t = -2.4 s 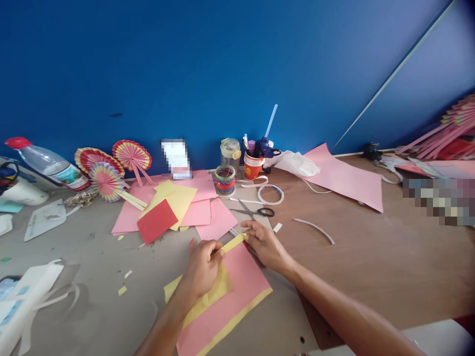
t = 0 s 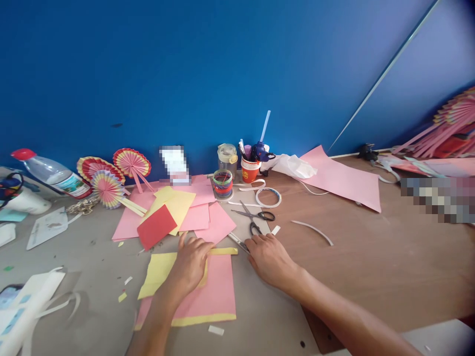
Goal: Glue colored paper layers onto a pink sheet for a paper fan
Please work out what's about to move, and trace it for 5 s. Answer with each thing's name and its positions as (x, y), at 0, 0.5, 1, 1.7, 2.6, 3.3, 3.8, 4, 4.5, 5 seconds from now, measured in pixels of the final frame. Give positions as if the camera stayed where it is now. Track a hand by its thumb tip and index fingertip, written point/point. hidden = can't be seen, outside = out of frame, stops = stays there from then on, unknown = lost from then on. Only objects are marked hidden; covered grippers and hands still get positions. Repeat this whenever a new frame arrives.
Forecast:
pink sheet with yellow paper layers: (200, 290) (205, 288) (197, 282) (192, 285) (189, 284) (190, 284) (188, 285) stops
silver utility knife: (242, 244) (266, 233) (268, 257) (251, 246) (244, 243) (245, 245) (245, 246) (243, 245) (239, 245) (236, 247)
left hand: (204, 250)/(217, 249) (221, 259)/(238, 254) (228, 255)/(238, 251) (214, 245)/(219, 249) (213, 243)/(216, 239) (213, 246)/(225, 245) stops
right hand: (252, 255)/(250, 252) (285, 240)/(274, 237) (288, 263)/(274, 258) (267, 247)/(255, 246) (260, 243)/(248, 240) (264, 245)/(249, 241) (264, 246)/(251, 243) (260, 247)/(250, 244) (253, 249)/(244, 246) (255, 250)/(244, 247)

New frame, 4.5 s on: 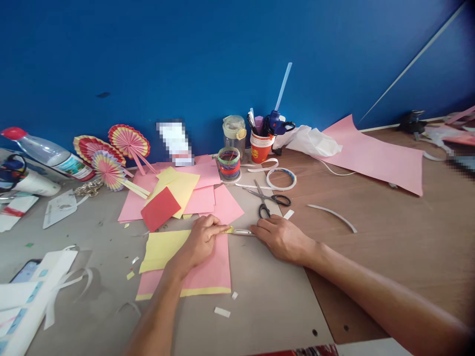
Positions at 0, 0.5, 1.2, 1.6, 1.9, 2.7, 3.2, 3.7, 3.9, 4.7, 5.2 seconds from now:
pink sheet with yellow paper layers: (194, 269) (192, 270) (193, 269) (193, 268) (192, 268) (194, 273) (194, 273) (192, 272) (191, 272) (192, 270) (191, 249)
silver utility knife: (246, 232) (242, 234) (245, 242) (260, 221) (253, 226) (246, 233) (247, 237) (245, 239) (245, 239) (253, 220) (261, 261)
left hand: (220, 229)/(233, 228) (219, 229)/(233, 227) (216, 229)/(232, 228) (219, 231)/(232, 224) (216, 227)/(223, 229) (213, 227)/(219, 232) (218, 229)/(222, 234) (217, 229)/(223, 235) (217, 230)/(223, 235) (201, 233)/(206, 237) (183, 217)/(181, 211)
right hand: (261, 234)/(251, 230) (264, 235)/(252, 232) (271, 245)/(257, 242) (284, 223)/(270, 219) (277, 228)/(264, 226) (263, 233)/(252, 230) (259, 235)/(251, 233) (262, 235)/(255, 238) (262, 236)/(256, 238) (266, 223)/(254, 213) (268, 206)/(272, 199)

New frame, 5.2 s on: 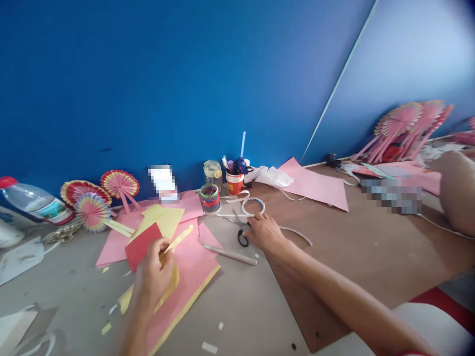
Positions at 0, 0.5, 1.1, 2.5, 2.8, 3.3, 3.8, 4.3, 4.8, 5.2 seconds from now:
pink sheet with yellow paper layers: (178, 282) (183, 298) (188, 295) (183, 243) (184, 242) (187, 240) (188, 240) stops
black-handled scissors: (242, 228) (244, 228) (241, 230) (192, 257) (192, 260) (189, 257) stops
left hand: (171, 249)/(169, 244) (171, 248)/(177, 247) (180, 254)/(182, 254) (165, 244)/(164, 248) (166, 244)/(165, 247) (171, 244)/(171, 250) (173, 244)/(174, 247) stops
right hand: (246, 231)/(249, 225) (251, 233)/(248, 232) (244, 232)/(235, 228) (201, 270)/(194, 259) (200, 276)/(194, 263) (197, 270)/(193, 265) (197, 270)/(194, 268) (198, 269)/(192, 269) (200, 267)/(193, 265) (198, 271)/(191, 260)

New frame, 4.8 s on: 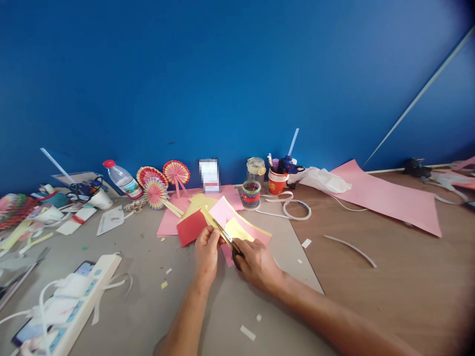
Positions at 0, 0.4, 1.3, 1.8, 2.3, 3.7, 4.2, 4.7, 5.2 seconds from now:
pink sheet with yellow paper layers: (235, 227) (235, 226) (236, 229) (237, 228) (243, 227) (237, 230) (236, 235) (239, 243) (238, 242)
black-handled scissors: (231, 241) (231, 242) (232, 239) (232, 239) (233, 241) (237, 244) (237, 240) (260, 219) (259, 217)
left hand: (220, 228)/(220, 233) (220, 228)/(221, 233) (226, 231)/(225, 226) (223, 230)/(223, 237) (224, 230)/(222, 237) (225, 232)/(225, 225) (226, 231)/(224, 220) (220, 228)/(218, 219) (221, 228)/(219, 228)
right hand: (241, 255)/(235, 252) (239, 258)/(233, 247) (242, 252)/(234, 245) (241, 253)/(234, 248) (243, 251)/(235, 244) (244, 252)/(235, 247) (244, 251)/(234, 245) (258, 226)/(255, 227) (262, 218)/(247, 229)

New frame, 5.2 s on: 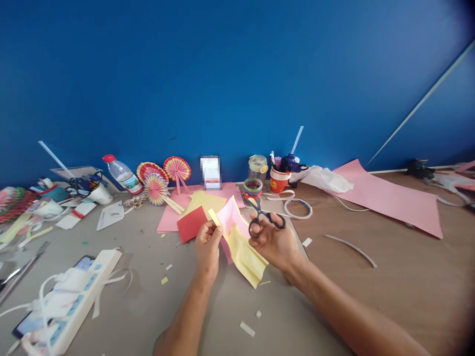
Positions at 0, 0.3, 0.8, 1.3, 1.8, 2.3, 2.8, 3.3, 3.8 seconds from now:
pink sheet with yellow paper layers: (239, 240) (236, 240) (237, 230) (238, 230) (238, 230) (239, 237) (239, 230) (239, 232) (243, 245)
black-handled scissors: (261, 216) (241, 240) (237, 243) (236, 244) (239, 244) (240, 242) (238, 245) (238, 245) (257, 221)
right hand: (264, 216)/(248, 227) (242, 249)/(237, 243) (244, 252)/(237, 240) (244, 251)/(236, 244) (244, 252)/(236, 248) (245, 252)/(237, 246) (244, 254)/(237, 248) (244, 254)/(237, 251) (253, 224)/(249, 229)

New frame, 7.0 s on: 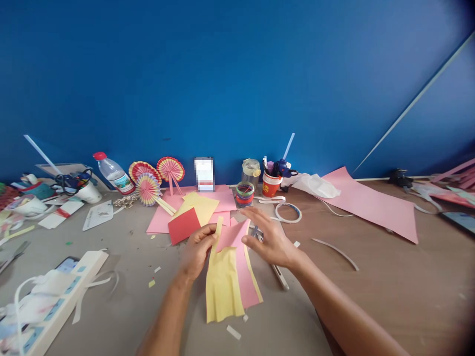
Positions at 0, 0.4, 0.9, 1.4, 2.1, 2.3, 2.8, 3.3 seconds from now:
pink sheet with yellow paper layers: (232, 267) (216, 268) (211, 269) (213, 272) stops
black-handled scissors: (258, 232) (258, 232) (259, 228) (259, 228) (271, 221) (278, 220) (256, 250) (255, 255)
left hand: (220, 235)/(226, 230) (219, 223)/(232, 223) (227, 236)/(232, 240) (231, 239)/(236, 244) (230, 238)/(236, 244) (230, 236)/(235, 243) (232, 233)/(229, 240) (232, 231)/(227, 239)
right hand: (244, 234)/(240, 210) (239, 253)/(244, 256) (276, 235)/(267, 228) (270, 234)/(253, 220) (275, 227)/(265, 219) (279, 227)/(267, 217) (253, 259)/(248, 243) (253, 261)/(247, 249)

